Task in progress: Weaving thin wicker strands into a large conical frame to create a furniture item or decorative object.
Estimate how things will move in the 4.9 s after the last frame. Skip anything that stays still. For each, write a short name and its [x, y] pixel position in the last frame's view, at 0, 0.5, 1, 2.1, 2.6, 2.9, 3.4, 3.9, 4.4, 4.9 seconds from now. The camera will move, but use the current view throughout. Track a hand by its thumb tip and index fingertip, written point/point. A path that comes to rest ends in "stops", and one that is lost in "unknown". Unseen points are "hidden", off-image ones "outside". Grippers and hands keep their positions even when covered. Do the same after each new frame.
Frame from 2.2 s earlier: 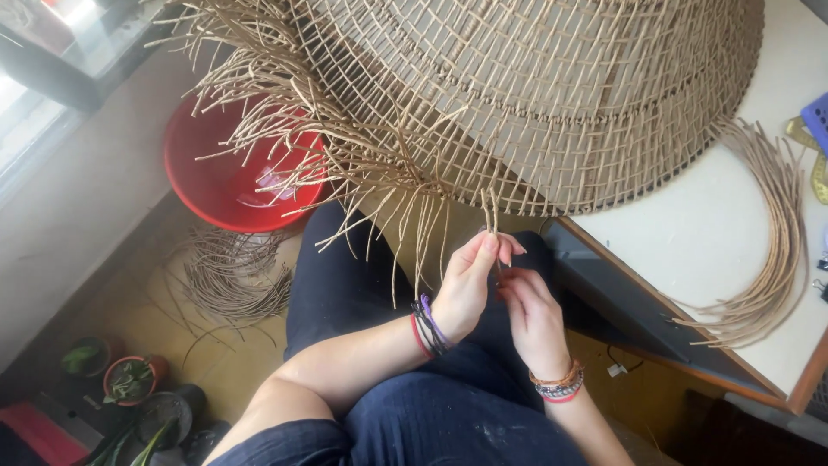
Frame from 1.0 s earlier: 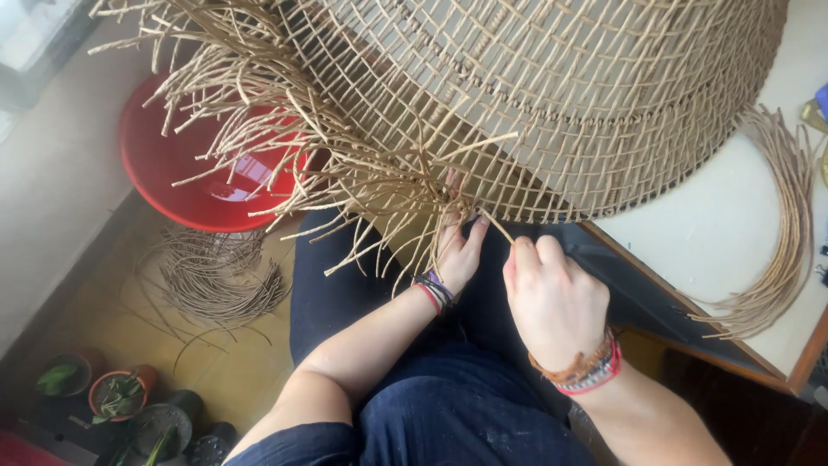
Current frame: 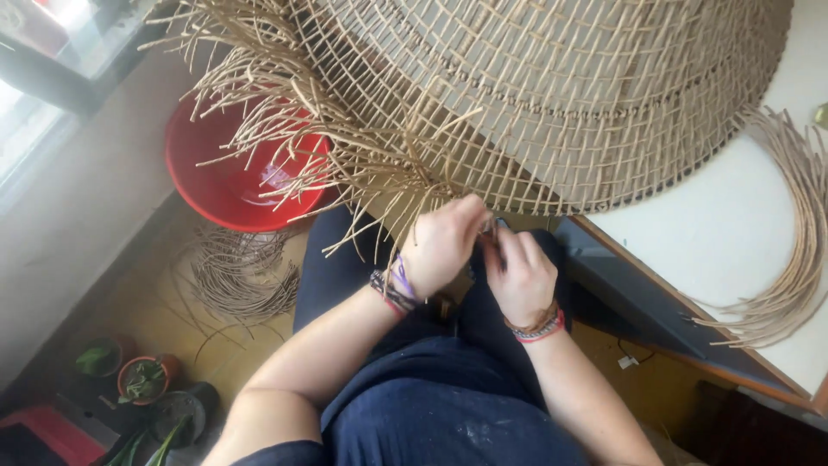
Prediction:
thin wicker strand: [486, 223] [464, 234] [460, 223] [450, 233] [447, 237] [453, 233] [463, 229] hidden hidden hidden
thin wicker strand: hidden hidden hidden hidden hidden hidden hidden hidden [822, 300] [819, 359]
left hand: [484, 218]/[476, 220] [469, 250]/[449, 267] [426, 143]/[450, 155] [466, 251]/[459, 270] [434, 258]/[433, 288] [432, 224]/[427, 260] [433, 243]/[418, 276] [463, 261]/[461, 241] [612, 334]/[622, 323] [669, 323]/[688, 308]
right hand: [487, 235]/[494, 227] [470, 255]/[463, 248] [464, 239]/[469, 251] [451, 288]/[462, 289] [480, 206]/[494, 157] [487, 207]/[499, 158] [492, 206]/[504, 156] [526, 242]/[541, 203] [795, 305]/[810, 306] [787, 323]/[808, 326]

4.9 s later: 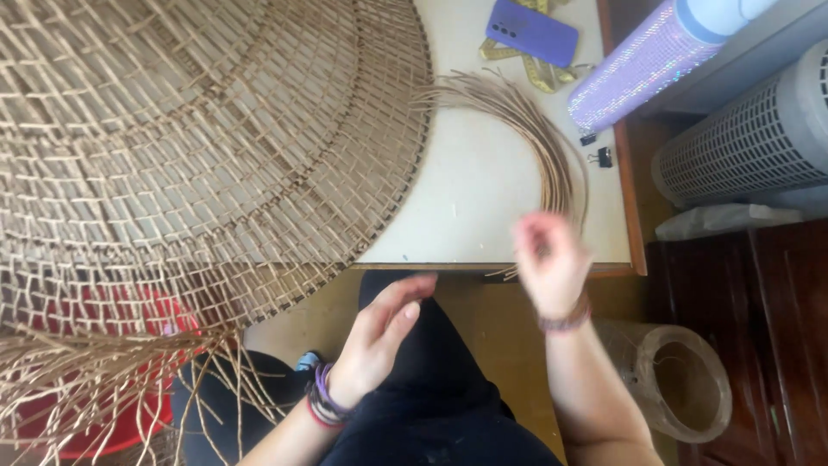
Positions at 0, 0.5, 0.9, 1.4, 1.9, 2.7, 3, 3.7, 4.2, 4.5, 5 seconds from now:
thin wicker strand: [550, 233] [296, 393] [274, 384] [251, 398] [295, 360] [231, 347] [237, 336] [203, 376] [226, 365] [225, 365] [220, 369]
left hand: [415, 309]/[430, 280] [209, 296]/[225, 302] [283, 313]/[292, 283] [264, 325]/[280, 326] [292, 319]/[304, 301] [300, 308]/[300, 292] [319, 298]/[322, 288] [271, 332]/[269, 334] [292, 352]/[282, 365] [224, 322]/[246, 345] [208, 333]/[245, 349]
right hand: [518, 223]/[524, 217] [444, 386]/[430, 382] [350, 320]/[345, 340] [355, 359]/[343, 355] [386, 339]/[378, 343] [318, 321]/[295, 313] [278, 315]/[285, 308] [305, 334]/[306, 329] [311, 332]/[302, 336] [314, 330]/[323, 334] [314, 333]/[318, 339]

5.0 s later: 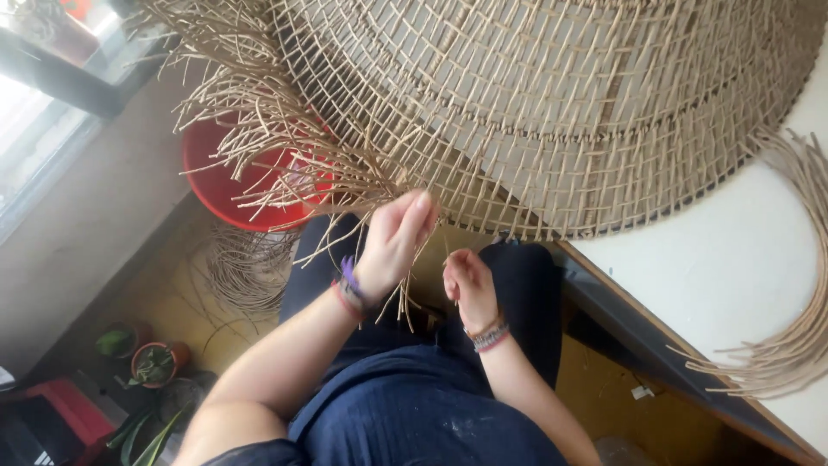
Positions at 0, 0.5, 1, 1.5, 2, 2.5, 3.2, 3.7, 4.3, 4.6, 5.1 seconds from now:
large conical wicker frame: [543, 104] [543, 104] [543, 104] [543, 104] [543, 104] [533, 80] [559, 85] [552, 64] stops
bundle of cut wicker strands: [822, 278] [822, 278] [822, 278] [822, 278] [822, 278] [822, 278] [822, 278] [822, 278] [822, 278] [822, 278] [791, 289]
thin wicker strand: [444, 241] [427, 239] [426, 241] [453, 246] [460, 237] [460, 237] [460, 237] hidden hidden hidden hidden
thin wicker strand: hidden hidden hidden hidden hidden hidden hidden hidden [754, 325] [765, 310] hidden
left hand: [424, 196]/[432, 232] [419, 244]/[416, 279] [440, 273]/[420, 310] [476, 292]/[469, 301] [388, 214]/[397, 220] [392, 191]/[389, 179] [377, 179]/[374, 191] [604, 343]/[613, 340] [647, 366]/[659, 360] [657, 341]/[676, 331] [637, 340]/[654, 333]
right hand: [450, 257]/[449, 265] [474, 202]/[473, 169] [461, 178]/[482, 135] [488, 191]/[507, 146] [574, 219]/[550, 226] [558, 216]/[547, 229] [520, 232]/[505, 229] [636, 327]/[639, 311] [747, 319]/[750, 327] [747, 339]/[766, 340] [742, 305]/[799, 309]

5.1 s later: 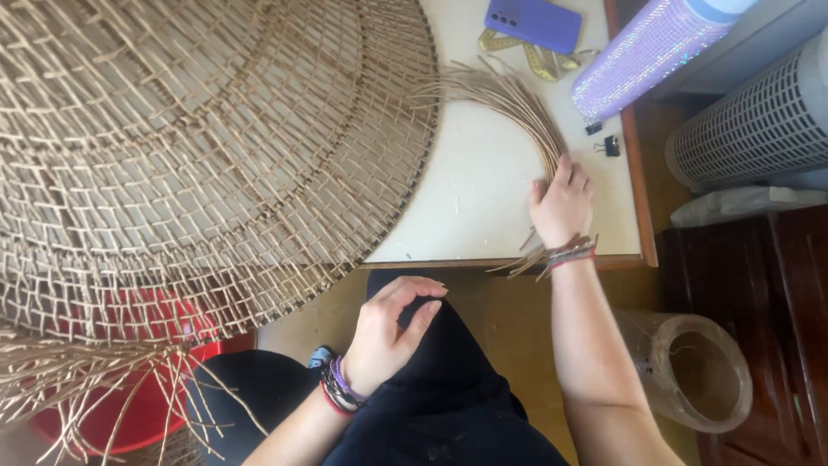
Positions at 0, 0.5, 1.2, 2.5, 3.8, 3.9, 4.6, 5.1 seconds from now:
bundle of cut wicker strands: [549, 149] [488, 169] [474, 164] stops
thin wicker strand: hidden hidden [454, 214] [302, 342] [340, 305] [324, 311] [284, 317] [264, 350]
left hand: [433, 311]/[439, 295] [413, 302]/[419, 298] [414, 301]/[419, 297] [226, 352]/[245, 321] [273, 331]/[280, 311] [271, 331]/[269, 308] [288, 349]/[310, 359] [248, 412]/[258, 407]
right hand: [537, 182]/[567, 155] [479, 196]/[490, 182] [453, 215]/[449, 212] [303, 354]/[296, 351] [335, 356]/[308, 350] [311, 360]/[282, 364] [243, 364]/[228, 327] [278, 391]/[278, 386]

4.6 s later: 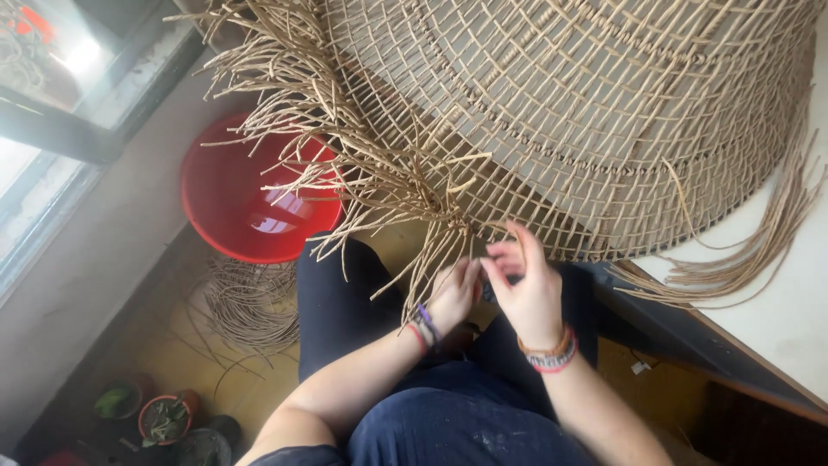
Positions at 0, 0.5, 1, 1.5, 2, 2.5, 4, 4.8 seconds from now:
thin wicker strand: [489, 236] [484, 258] [510, 267] [496, 254] [485, 259] [472, 255] [483, 259] [483, 259]
thin wicker strand: hidden hidden hidden hidden hidden hidden [678, 293] [579, 344]
left hand: [477, 262]/[481, 283] [484, 296]/[482, 297] [508, 253]/[501, 244] [470, 186]/[491, 202] [468, 213]/[487, 230] [451, 264]/[452, 293] [607, 291]/[637, 319] [547, 273]/[560, 297]
right hand: [486, 254]/[506, 219] [481, 293]/[479, 289] [499, 272]/[490, 272] [484, 263]/[490, 265] [474, 280]/[469, 279] [504, 220]/[505, 189] [733, 321]/[739, 309] [624, 305]/[620, 310]

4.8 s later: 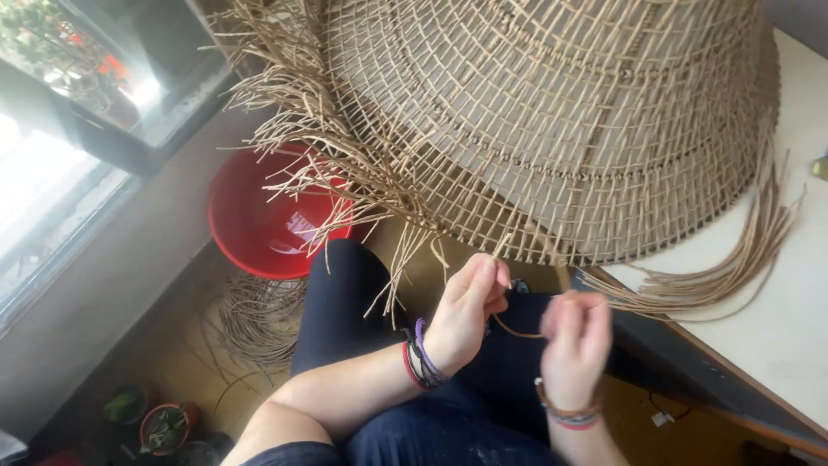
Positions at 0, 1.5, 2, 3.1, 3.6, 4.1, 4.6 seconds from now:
thin wicker strand: [520, 334] [496, 309] [494, 260] [451, 252] stops
left hand: [489, 265]/[500, 286] [464, 246]/[456, 253] [444, 248]/[442, 239] [444, 291]/[434, 289] [451, 236]/[438, 200] [446, 264]/[429, 280] [427, 207]/[442, 220]
right hand: [566, 300]/[562, 305] [531, 344]/[523, 319] [522, 277]/[510, 260] [464, 287]/[449, 268] [455, 255]/[453, 248] [457, 265]/[457, 259] [457, 263]/[449, 292]

